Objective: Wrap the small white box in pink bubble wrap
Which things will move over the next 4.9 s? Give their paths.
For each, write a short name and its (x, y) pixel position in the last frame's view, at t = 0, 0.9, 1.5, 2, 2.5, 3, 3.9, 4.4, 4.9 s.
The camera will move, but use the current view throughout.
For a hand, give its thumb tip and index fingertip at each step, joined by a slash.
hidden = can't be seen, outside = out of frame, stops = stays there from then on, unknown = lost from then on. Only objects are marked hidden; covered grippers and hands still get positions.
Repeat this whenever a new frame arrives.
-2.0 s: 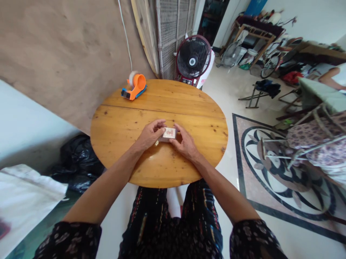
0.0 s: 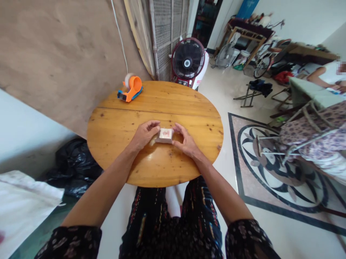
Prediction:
left hand: (162, 128)/(161, 124) (163, 129)/(163, 126) (151, 130)/(153, 124) (150, 129)/(153, 125) (150, 128)/(151, 125) (151, 129)/(152, 127) (149, 124)/(150, 119) (157, 114)/(158, 113) unknown
right hand: (172, 142)/(174, 124) (173, 139)/(174, 125) (185, 132)/(183, 126) (187, 131)/(184, 126) (188, 132)/(185, 126) (188, 133)/(186, 126) (181, 131)/(178, 129) (173, 113)/(172, 111) (176, 133)/(173, 128)

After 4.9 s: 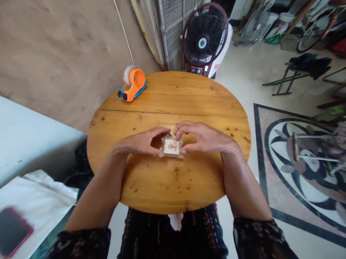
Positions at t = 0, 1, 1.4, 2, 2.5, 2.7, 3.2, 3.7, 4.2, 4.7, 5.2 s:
small white box with red print: (172, 147) (171, 147) (172, 148) (174, 146) (175, 142) (176, 143) (177, 145) (176, 149) (174, 154) (173, 166) (174, 159)
pink bubble wrap sheet: (171, 149) (172, 149) (173, 150) (174, 148) (175, 144) (177, 143) (176, 142) (177, 143) (176, 143) (177, 148) (178, 144)
right hand: (181, 150)/(178, 143) (176, 149)/(172, 146) (174, 144)/(174, 146) (176, 136)/(176, 139) (179, 127)/(180, 130) (180, 124)/(181, 127) (180, 122)/(182, 124) (183, 117)/(185, 122) (186, 112)/(188, 118) (193, 107)/(193, 114) (195, 104)/(193, 111)

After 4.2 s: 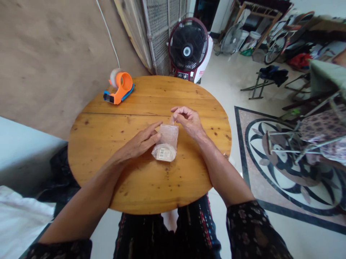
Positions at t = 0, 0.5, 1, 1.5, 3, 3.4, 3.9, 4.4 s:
small white box with red print: (164, 153) (163, 165) (164, 158) (160, 151) (160, 145) stops
pink bubble wrap sheet: (166, 143) (167, 148) (168, 144) (160, 136) (166, 133) (162, 133) (161, 135) (161, 135)
left hand: (161, 134)/(163, 123) (165, 140)/(165, 143) (165, 135)/(161, 143) (155, 127)/(152, 135) (153, 140)/(153, 133) (141, 132)/(140, 130) (141, 133)/(143, 133) (146, 129)/(151, 128)
right hand: (173, 113)/(176, 119) (179, 108)/(180, 115) (181, 106)/(180, 112) (168, 119)/(172, 123) (182, 122)/(181, 119) (182, 124)/(182, 126) (176, 120)/(182, 129) (174, 127)/(168, 127)

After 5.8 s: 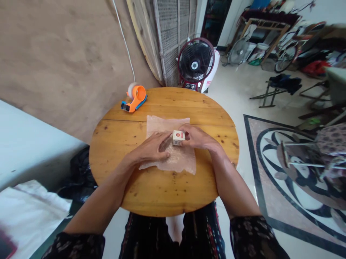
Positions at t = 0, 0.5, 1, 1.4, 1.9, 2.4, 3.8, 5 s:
small white box with red print: (179, 137) (182, 136) (183, 136) (184, 136) (208, 143) stops
pink bubble wrap sheet: (169, 145) (169, 148) (169, 147) (169, 147) (168, 149) (165, 151) (166, 149) (166, 153)
left hand: (167, 153)/(176, 134) (172, 160)/(177, 135) unknown
right hand: (180, 143)/(179, 137) (183, 141)/(181, 134) (183, 141)/(182, 135) (184, 142)/(181, 134) (209, 149)/(207, 141) (179, 165)/(171, 161) (177, 141)/(176, 130) (179, 140)/(176, 132)

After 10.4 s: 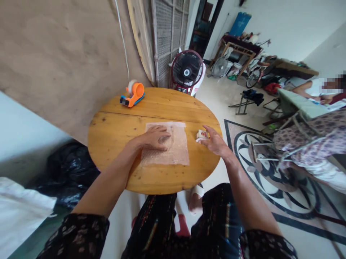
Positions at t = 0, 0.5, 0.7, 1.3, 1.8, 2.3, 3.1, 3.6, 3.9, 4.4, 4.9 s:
small white box with red print: (202, 136) (192, 136) (174, 139) (169, 137) (167, 137) stops
left hand: (165, 150)/(170, 136) (166, 150)/(170, 136) (166, 149)/(170, 136) (166, 148)/(170, 132) (165, 148)/(170, 127) (166, 148)/(170, 131) (166, 148)/(169, 132) (165, 149)/(170, 131) (165, 148)/(170, 129) (165, 147)/(171, 131) (166, 147)/(172, 133)
right hand: (200, 140)/(202, 125) (191, 140)/(191, 132) (174, 146)/(173, 136) (169, 144)/(166, 135) (166, 142)/(162, 132) (170, 143)/(165, 131) (169, 143)/(164, 131) (168, 143)/(164, 132) (167, 144)/(164, 132) (167, 144)/(167, 128) (168, 145)/(167, 129)

